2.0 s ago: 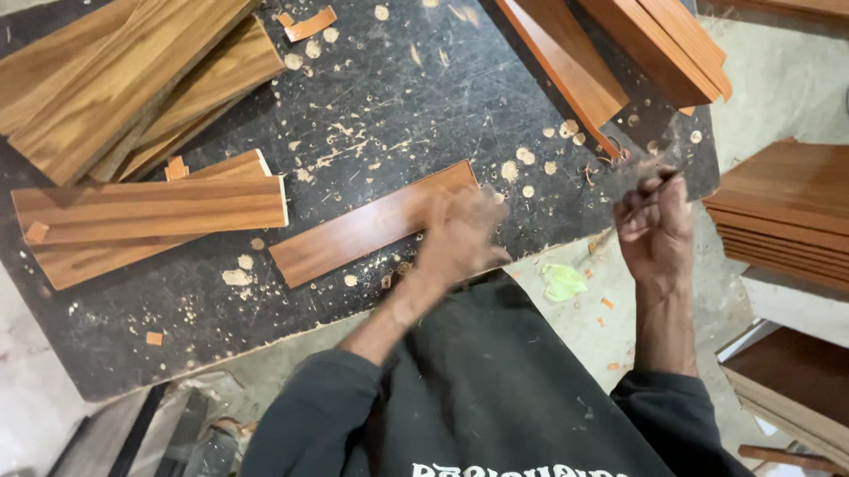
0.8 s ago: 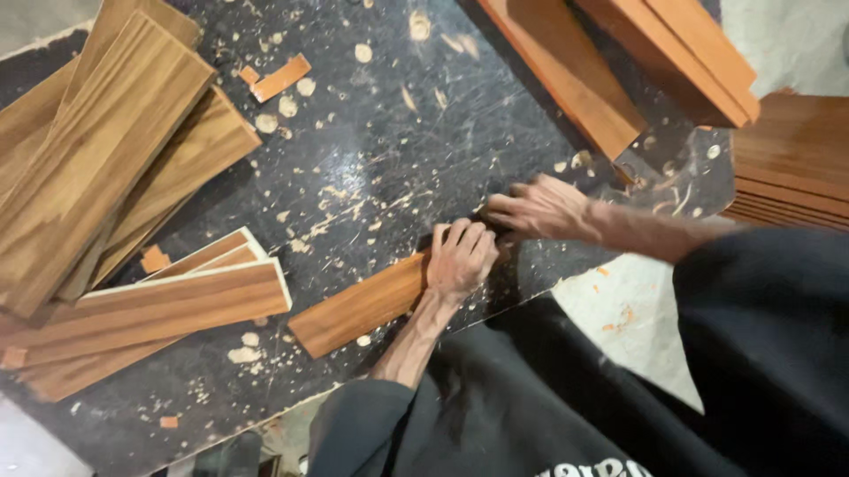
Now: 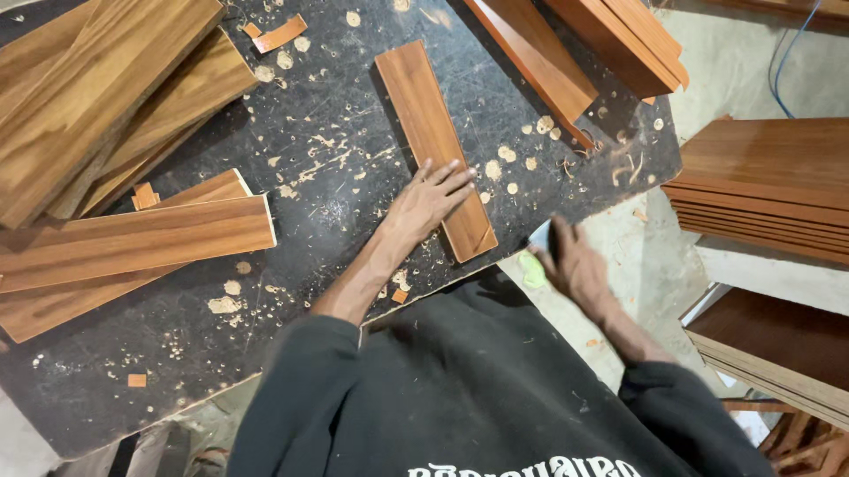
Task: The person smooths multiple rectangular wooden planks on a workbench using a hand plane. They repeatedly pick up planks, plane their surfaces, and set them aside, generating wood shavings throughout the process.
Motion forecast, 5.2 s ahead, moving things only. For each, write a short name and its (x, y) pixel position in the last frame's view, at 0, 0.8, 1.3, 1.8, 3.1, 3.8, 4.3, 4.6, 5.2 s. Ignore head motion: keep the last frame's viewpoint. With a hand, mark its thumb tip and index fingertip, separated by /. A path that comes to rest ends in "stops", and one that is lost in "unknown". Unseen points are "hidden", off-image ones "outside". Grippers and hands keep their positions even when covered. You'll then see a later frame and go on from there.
short reddish-brown wooden plank: (435, 151) (445, 171) (437, 178) (465, 242) hidden hidden hidden hidden hidden
short reddish-brown wooden plank: hidden hidden hidden hidden (585, 2) (584, 72) (539, 92) (417, 253) (342, 213)
flat metal plane blade: (547, 242) (453, 98) outside (548, 285) (614, 44) (580, 107) (580, 152) (441, 252) (499, 247)
left hand: (435, 218)/(470, 189) (431, 160)/(405, 140) (459, 205)/(450, 166) (525, 269)/(517, 192) (175, 280)/(128, 304) (207, 280)/(149, 303) (190, 322)/(142, 334) (404, 250)/(372, 218) (394, 224)/(296, 217)
right hand: (533, 248)/(557, 213) (435, 103)/(456, 75) (474, 3)/outside (521, 285)/(536, 252) (587, 63)/(634, 12) (557, 120)/(603, 73) (558, 176)/(578, 137) (443, 270)/(431, 224) (475, 264)/(481, 226)

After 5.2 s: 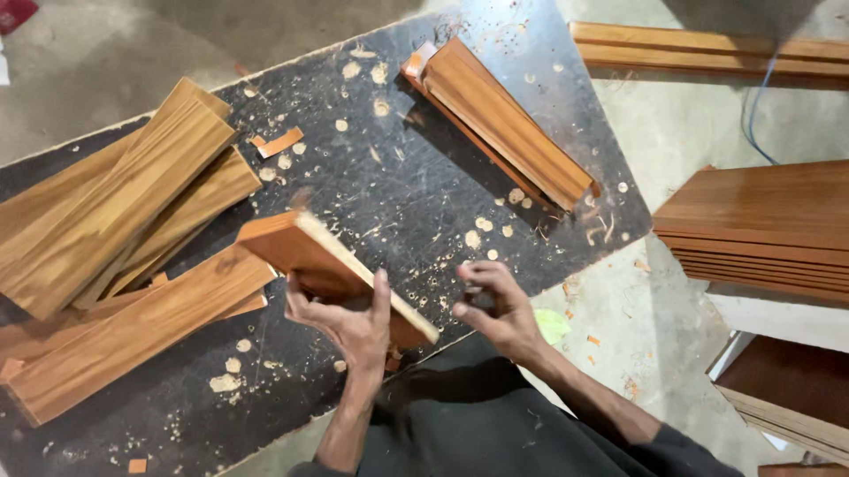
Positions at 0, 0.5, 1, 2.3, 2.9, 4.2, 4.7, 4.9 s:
short reddish-brown wooden plank: (338, 276) (448, 310) (451, 311) (433, 298) (402, 258) (525, 263) (528, 271) (527, 257)
flat metal plane blade: (479, 297) (499, 352) (477, 269) (446, 191) (544, 291) (423, 272) (423, 210) (423, 182)
left hand: (384, 283)/(298, 282) (384, 272)/(365, 251) (394, 274)/(385, 255) (396, 273)/(380, 259) (445, 293)/(371, 278) (424, 289)/(410, 287) (424, 241)/(421, 250) (416, 219)/(408, 200)
right hand: (460, 314)/(461, 279) (512, 367)/(493, 353) (498, 284)/(484, 260) (454, 183)/(455, 184) (585, 311)/(546, 283) (447, 269)/(450, 238) (451, 273)/(454, 244) (471, 227)/(469, 206)

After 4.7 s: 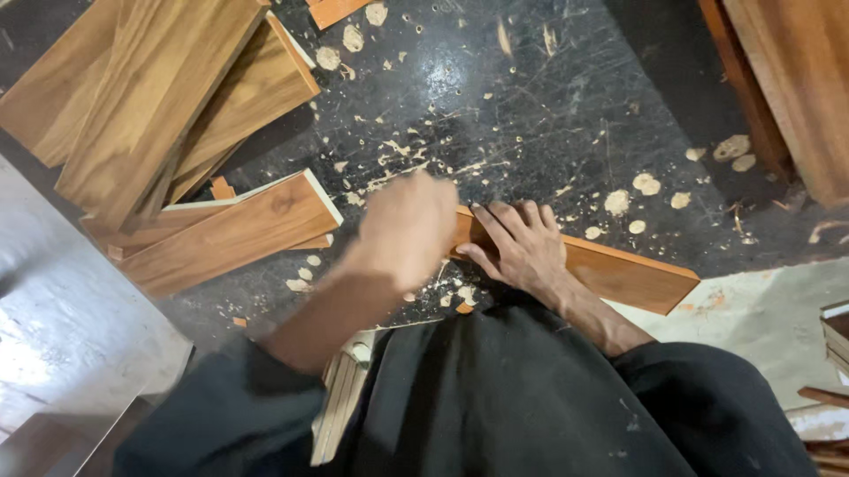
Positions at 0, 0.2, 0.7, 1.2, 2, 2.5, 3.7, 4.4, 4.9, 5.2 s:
short reddish-brown wooden plank: (573, 262) (576, 272) (541, 283) (430, 253) (373, 220) (372, 233) (392, 281) (423, 318) (413, 131) (413, 131)
flat metal plane blade: (437, 187) (445, 150) (532, 391) (704, 327) (567, 172) (708, 302) (534, 238) (613, 309) (559, 304) (508, 305)
left hand: (434, 212)/(428, 220) (416, 223)/(412, 177) (480, 300)/(482, 280) (433, 278)/(431, 236) (502, 234)/(491, 186) (474, 271)/(483, 213) (513, 236)/(519, 213) (461, 324)/(484, 301) (530, 311)/(525, 264) (493, 279)/(479, 274)
right hand: (465, 245)/(482, 206) (508, 229)/(518, 181) (515, 396)/(507, 370) (682, 350)/(687, 350) (516, 218)/(522, 205) (787, 306)/(766, 293) (516, 250)/(538, 209) (581, 313)/(613, 283) (535, 310)/(605, 277) (489, 305)/(531, 274)

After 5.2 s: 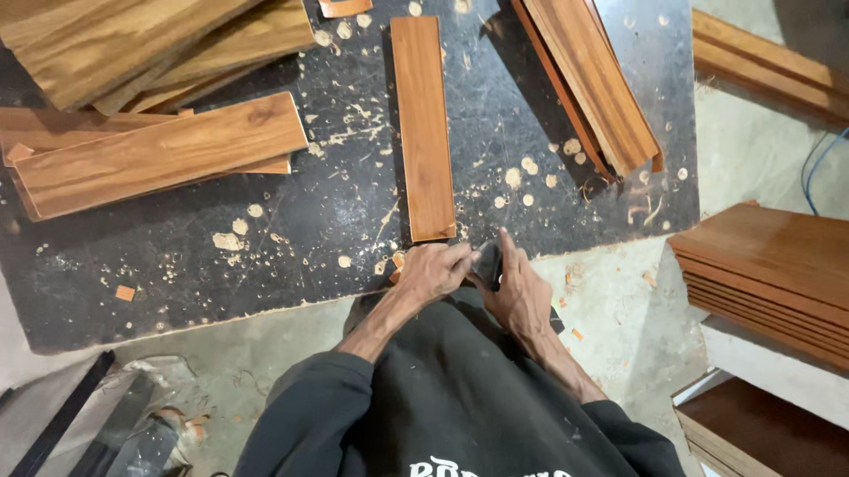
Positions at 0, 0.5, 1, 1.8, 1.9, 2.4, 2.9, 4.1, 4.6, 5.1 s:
short reddish-brown wooden plank: (423, 129) (427, 178) (420, 151) (416, 146) (415, 131) (409, 172) (458, 243) (475, 149) (481, 135) (476, 160)
flat metal plane blade: (491, 266) (474, 288) (471, 267) (431, 51) outside (524, 296) (591, 309) (537, 40) (530, 161) (567, 193)
left hand: (477, 254)/(465, 257) (421, 202)/(390, 182) (417, 185)/(397, 163) (408, 183)/(393, 161) (405, 186)/(391, 164) (416, 183)/(410, 166) (452, 267)/(491, 251) (488, 258)/(472, 205) (475, 254)/(471, 199) (495, 317)/(499, 304)
right hand: (474, 276)/(508, 226) (451, 289)/(479, 260) (441, 256)/(462, 235) (403, 40)/(429, 0) outside (505, 259)/(519, 253) (611, 278)/(609, 268) (509, 83)/(515, 79) (502, 193)/(512, 185) (557, 241)/(566, 238)

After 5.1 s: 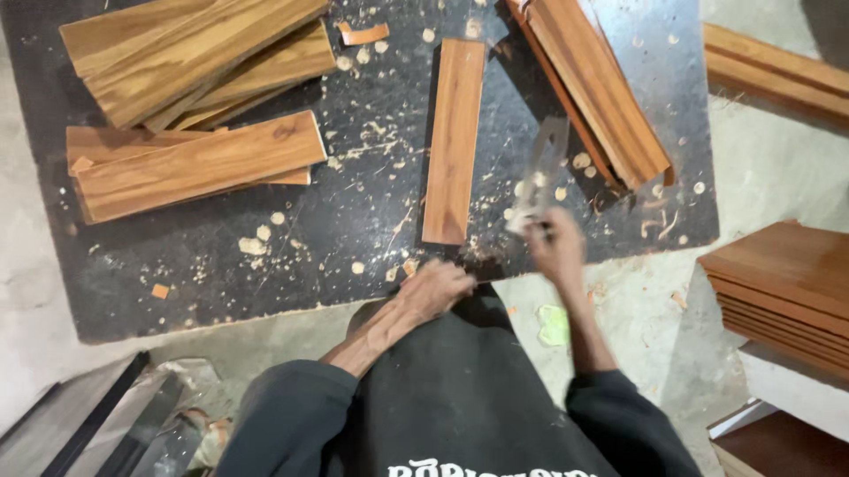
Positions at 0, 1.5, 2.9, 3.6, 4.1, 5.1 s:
short reddish-brown wooden plank: (454, 142) (420, 168) (403, 168) (357, 197) (356, 223) (356, 241)
flat metal plane blade: (540, 175) (487, 201) (441, 127) (470, 197) (469, 187) (456, 233)
left hand: (469, 294)/(473, 282) (460, 221)/(469, 204) (414, 153)/(364, 132) (414, 198)/(411, 154) (446, 180)/(451, 164) (380, 190)/(373, 199)
right hand: (529, 222)/(538, 219) (466, 205)/(503, 168) (430, 136)/(445, 108) (454, 195)/(478, 170) (456, 192)/(472, 166) (442, 233)/(457, 213)

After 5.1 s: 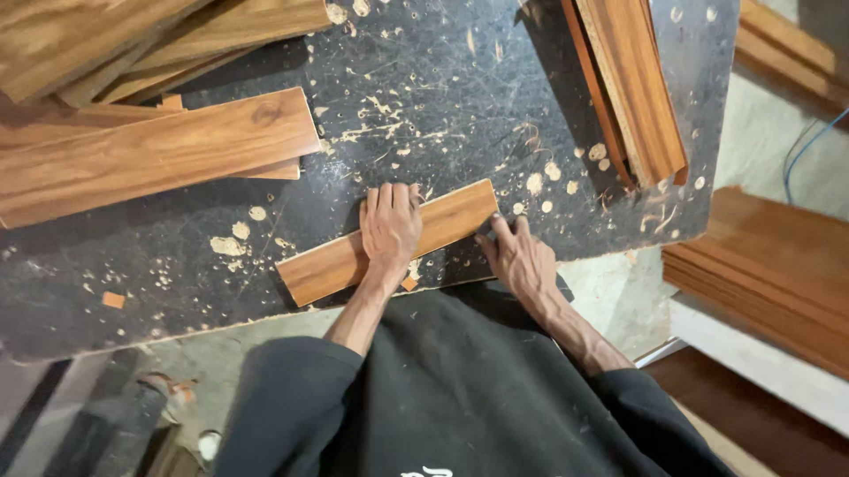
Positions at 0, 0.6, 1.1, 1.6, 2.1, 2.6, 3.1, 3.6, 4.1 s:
short reddish-brown wooden plank: (387, 242) (380, 224) (380, 224) (426, 270) (452, 241) (464, 218) (455, 182) (445, 208) (455, 175)
flat metal plane blade: (495, 235) (543, 220) (538, 273) (550, 280) (550, 303) (509, 275) (482, 216) (464, 160) (518, 239)
left hand: (416, 184)/(407, 193) (434, 187)/(418, 144) (481, 169)/(465, 164) (483, 243)/(466, 187) (467, 235)/(462, 219) (455, 153)/(476, 174) (471, 231)/(440, 185) (447, 260)/(433, 206) (456, 266)/(427, 235)
right hand: (479, 234)/(496, 212) (541, 171)/(546, 165) (563, 228)/(549, 236) (584, 246)/(566, 252) (571, 282)/(543, 294) (495, 280)/(519, 237) (471, 224)/(501, 181) (451, 157)/(474, 113) (503, 250)/(529, 222)

